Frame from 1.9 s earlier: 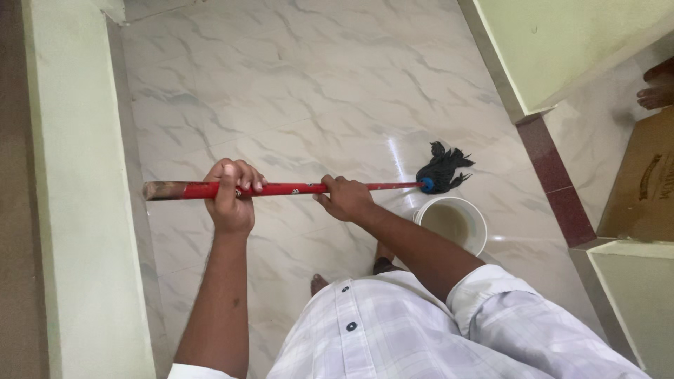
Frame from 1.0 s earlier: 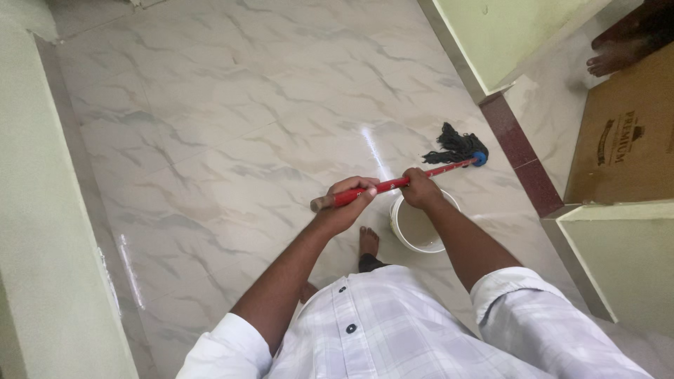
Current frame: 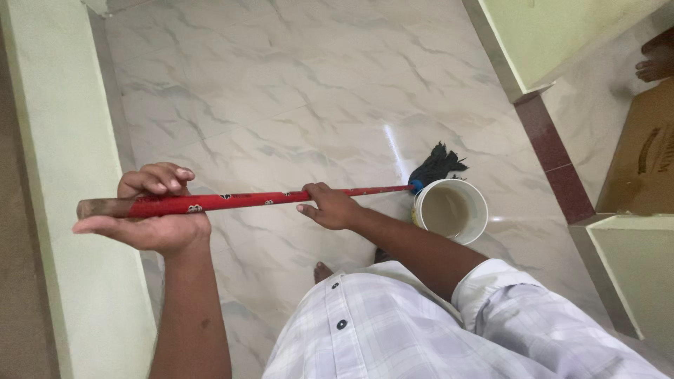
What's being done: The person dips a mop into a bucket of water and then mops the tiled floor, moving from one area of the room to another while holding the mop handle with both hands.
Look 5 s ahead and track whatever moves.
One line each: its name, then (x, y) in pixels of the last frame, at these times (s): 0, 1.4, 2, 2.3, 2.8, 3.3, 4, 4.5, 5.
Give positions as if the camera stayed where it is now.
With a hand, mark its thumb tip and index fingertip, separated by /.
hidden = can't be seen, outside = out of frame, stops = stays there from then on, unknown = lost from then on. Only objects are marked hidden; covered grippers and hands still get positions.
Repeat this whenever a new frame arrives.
red-handled string mop: (290, 197) (409, 187) (345, 178) (295, 187) (237, 219) (231, 223) (264, 202) (244, 200) (231, 210)
left hand: (85, 238)/(162, 200) (371, 188)/(375, 185) (285, 163)/(298, 183) (202, 169)/(214, 203) (144, 228)/(157, 252) (338, 219)/(307, 225) (340, 188)/(325, 190) (312, 186)/(304, 191) (295, 198)/(289, 201)
right hand: (300, 209)/(307, 193) (400, 193)/(418, 182) (345, 183)/(364, 179) (294, 193)/(314, 189) (248, 229)/(265, 220) (241, 238)/(245, 235) (370, 130)/(335, 145) (278, 165)/(299, 183) (269, 185)/(285, 201)

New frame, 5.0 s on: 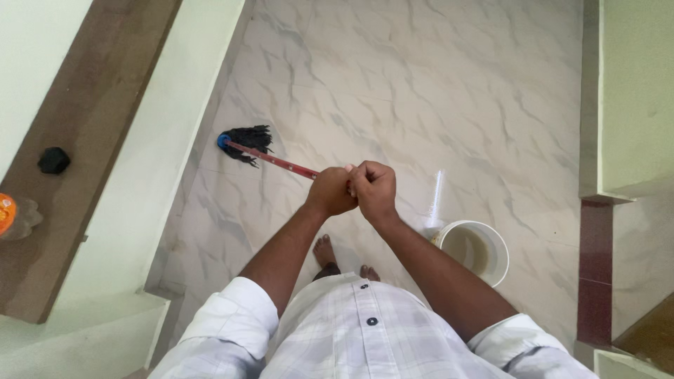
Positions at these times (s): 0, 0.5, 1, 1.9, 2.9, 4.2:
red-handled string mop: (301, 171) (369, 186) (356, 188) (318, 194) (376, 196) (483, 208)
left hand: (359, 189)/(352, 188) (377, 197)/(365, 190) (361, 193)/(352, 190) (323, 194)/(315, 192) (376, 212)/(368, 189) (470, 235)/(477, 196)
right hand: (349, 166)/(356, 187) (430, 148)/(438, 181) (410, 156)/(416, 185) (355, 178)/(358, 202) (470, 165)/(475, 191) outside

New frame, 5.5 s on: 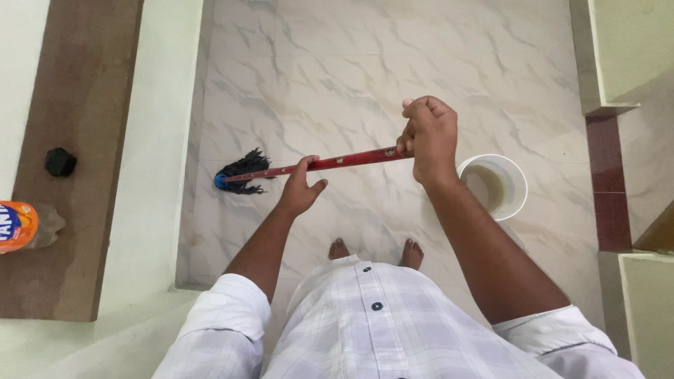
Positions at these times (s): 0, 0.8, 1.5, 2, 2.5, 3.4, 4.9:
red-handled string mop: (321, 164) (383, 164) (552, 169) (547, 153) (524, 176) (351, 204) (262, 235)
left hand: (326, 182)/(315, 159) (380, 171)/(373, 167) (515, 182)/(513, 176) (530, 165)/(517, 170) (515, 184)/(500, 185) (342, 203)/(344, 199) (274, 230)/(264, 231)
right hand: (410, 101)/(410, 118) (499, 59)/(489, 90) outside outside outside (456, 192)/(459, 197) (292, 207)/(302, 215)

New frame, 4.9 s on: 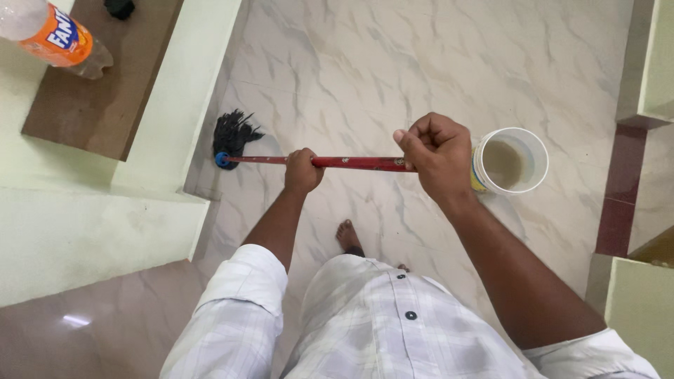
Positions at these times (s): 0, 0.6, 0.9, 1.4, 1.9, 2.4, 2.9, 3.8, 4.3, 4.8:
red-handled string mop: (329, 162) (409, 179) (450, 191) (482, 207) (407, 202) (350, 193) (377, 202) (588, 259) (661, 340) (479, 211)
left hand: (325, 161)/(315, 160) (410, 187)/(397, 171) (454, 206)/(439, 182) (476, 226)/(473, 201) (399, 216)/(394, 195) (340, 198)/(335, 187) (369, 207)/(362, 196) (550, 253)/(540, 226) (576, 299)/(576, 282) (507, 264)/(509, 248)
right hand: (400, 132)/(411, 144) (571, 139)/(573, 156) (662, 157)/(659, 170) outside (571, 173)/(566, 185) (449, 170)/(450, 179) (507, 178)/(502, 189) outside outside (524, 274)/(551, 271)

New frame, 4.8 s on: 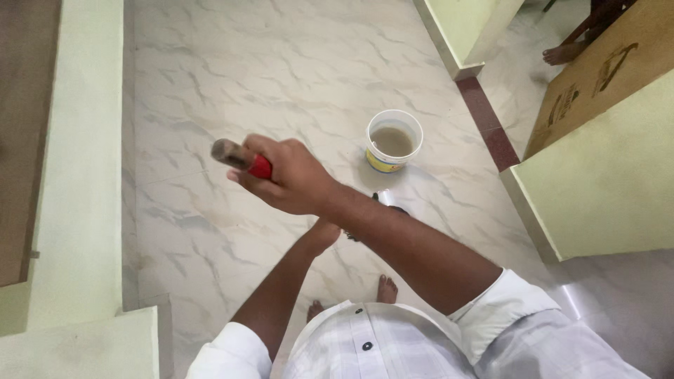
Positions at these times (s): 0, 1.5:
red-handled string mop: (261, 167) (415, 150)
left hand: (353, 209)/(357, 199) (364, 178)/(340, 185)
right hand: (230, 172)/(254, 164) (357, 191)/(371, 178)

